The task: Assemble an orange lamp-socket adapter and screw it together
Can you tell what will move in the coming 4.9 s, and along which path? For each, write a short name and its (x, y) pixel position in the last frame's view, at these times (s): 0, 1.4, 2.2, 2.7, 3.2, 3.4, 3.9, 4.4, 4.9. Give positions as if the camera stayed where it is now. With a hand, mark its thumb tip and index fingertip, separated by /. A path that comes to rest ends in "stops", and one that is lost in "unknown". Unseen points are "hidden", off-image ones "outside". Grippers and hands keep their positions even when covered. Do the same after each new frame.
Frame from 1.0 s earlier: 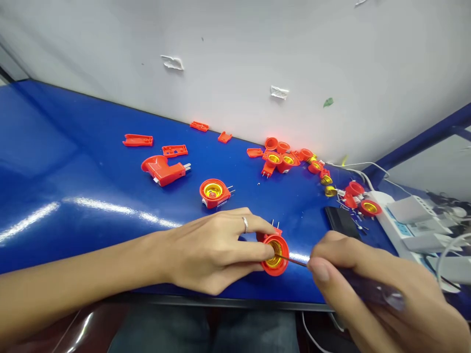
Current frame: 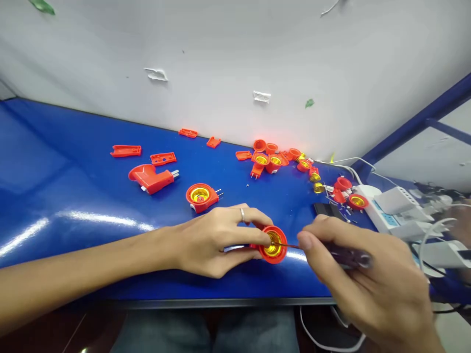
orange lamp-socket adapter with brass insert: (272, 244) (269, 239) (265, 249) (266, 246) (267, 242) (267, 241) (266, 244) (264, 242) (264, 235)
screwdriver with translucent red handle: (327, 253) (313, 233) (304, 245) (311, 252) (307, 228) (303, 225) (301, 235) (302, 241) (306, 231)
left hand: (260, 249)/(277, 249) (263, 247)/(272, 248) (250, 256)/(267, 261) (247, 250)/(266, 253) unknown
right hand: (300, 233)/(302, 258) (296, 215)/(311, 251) (282, 231)/(291, 256) (288, 233)/(296, 259) (287, 215)/(296, 242) (286, 211)/(297, 238) (283, 223)/(294, 249) (283, 226)/(294, 252) (290, 221)/(298, 244)

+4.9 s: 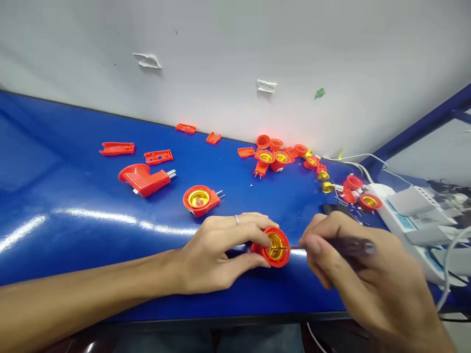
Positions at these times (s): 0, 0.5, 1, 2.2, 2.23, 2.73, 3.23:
orange lamp-socket adapter with brass insert: (274, 247) (271, 251) (267, 255) (264, 257) (264, 257) (264, 266) (261, 266)
screwdriver with translucent red handle: (327, 247) (314, 236) (312, 252) (299, 246) (300, 246) (303, 254) (296, 252)
left hand: (273, 260)/(277, 252) (269, 262)/(271, 257) (261, 262)/(271, 258) (259, 267)/(259, 267) (259, 267)/(260, 268) (258, 270)/(265, 273) (253, 271)/(271, 259)
right hand: (307, 234)/(318, 263) (296, 223)/(312, 257) (290, 239)/(296, 264) (277, 233)/(291, 265) (277, 235)/(290, 267) (282, 244)/(284, 247) (303, 252)/(285, 231)

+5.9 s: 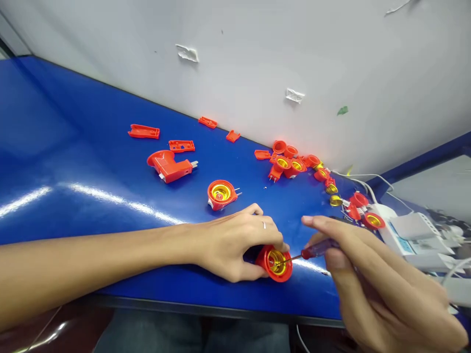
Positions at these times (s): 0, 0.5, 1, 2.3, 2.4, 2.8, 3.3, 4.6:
orange lamp-socket adapter with brass insert: (277, 263) (277, 261) (276, 260) (275, 262) (276, 262) (276, 262) (277, 262) (281, 253)
screwdriver with translucent red handle: (311, 252) (315, 250) (321, 262) (323, 257) (319, 252) (320, 256) (324, 262) (392, 282)
left hand: (267, 273)/(284, 261) (267, 270)/(284, 261) (269, 267)/(284, 260) (266, 273)/(283, 259) (266, 269)/(280, 260) (268, 271)/(281, 260) (273, 274)/(282, 258) (273, 257)/(292, 245)
right hand: (333, 241)/(321, 226) (320, 237)/(317, 230) (322, 234)/(331, 254) (340, 234)/(339, 257) (331, 237)/(323, 233) (327, 254)/(325, 254) (335, 242)/(335, 258) (404, 280)/(400, 278)

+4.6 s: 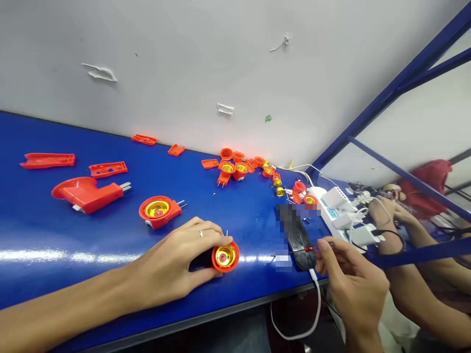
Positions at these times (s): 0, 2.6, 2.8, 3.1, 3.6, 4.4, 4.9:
orange lamp-socket adapter with brass insert: (225, 256) (223, 262) (224, 261) (224, 262) (224, 261) (219, 256) (214, 258)
screwdriver with translucent red handle: (312, 249) (261, 257) (260, 257) (261, 258) (263, 263) (278, 258) (272, 256)
left hand: (218, 262)/(234, 245) (221, 274)/(233, 250) (219, 274)/(232, 250) (219, 273)/(232, 250) (218, 271)/(233, 249) (220, 257)/(225, 240) (212, 242)/(224, 245)
right hand: (317, 244)/(318, 244) (279, 249)/(278, 247) (277, 251)/(275, 249) (278, 248)/(277, 248) (278, 257)/(278, 253) (295, 254)/(295, 251) (295, 249)/(290, 247)

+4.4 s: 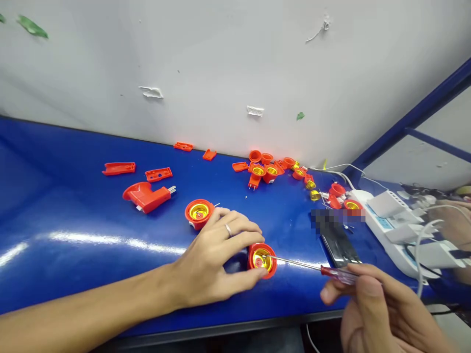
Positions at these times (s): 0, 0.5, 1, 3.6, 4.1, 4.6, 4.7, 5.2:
screwdriver with translucent red handle: (327, 271) (321, 268) (321, 270) hidden hidden (288, 261) (285, 259) (281, 244)
left hand: (262, 262)/(266, 244) (254, 246)/(267, 250) (262, 235)/(264, 237) (255, 272)/(260, 256) (255, 273)/(257, 260) (256, 272)/(260, 259) (256, 272)/(258, 261) (254, 274)/(257, 264)
right hand: (351, 269)/(350, 266) (354, 264)/(344, 261) (342, 282)/(335, 272) unknown

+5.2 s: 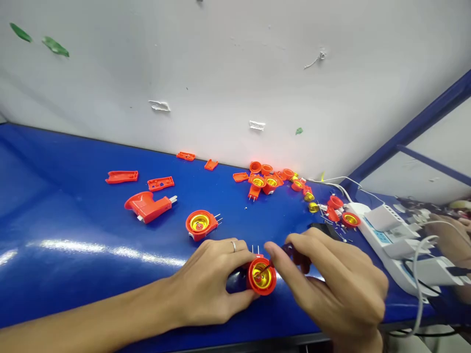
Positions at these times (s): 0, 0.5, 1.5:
screwdriver with translucent red handle: (283, 258) (284, 253) (277, 248)
left hand: (255, 288)/(257, 278) (256, 285)/(256, 274) (264, 262)/(267, 274)
right hand: (274, 242)/(285, 253) (273, 239)/(283, 252) (282, 249)/(272, 232)

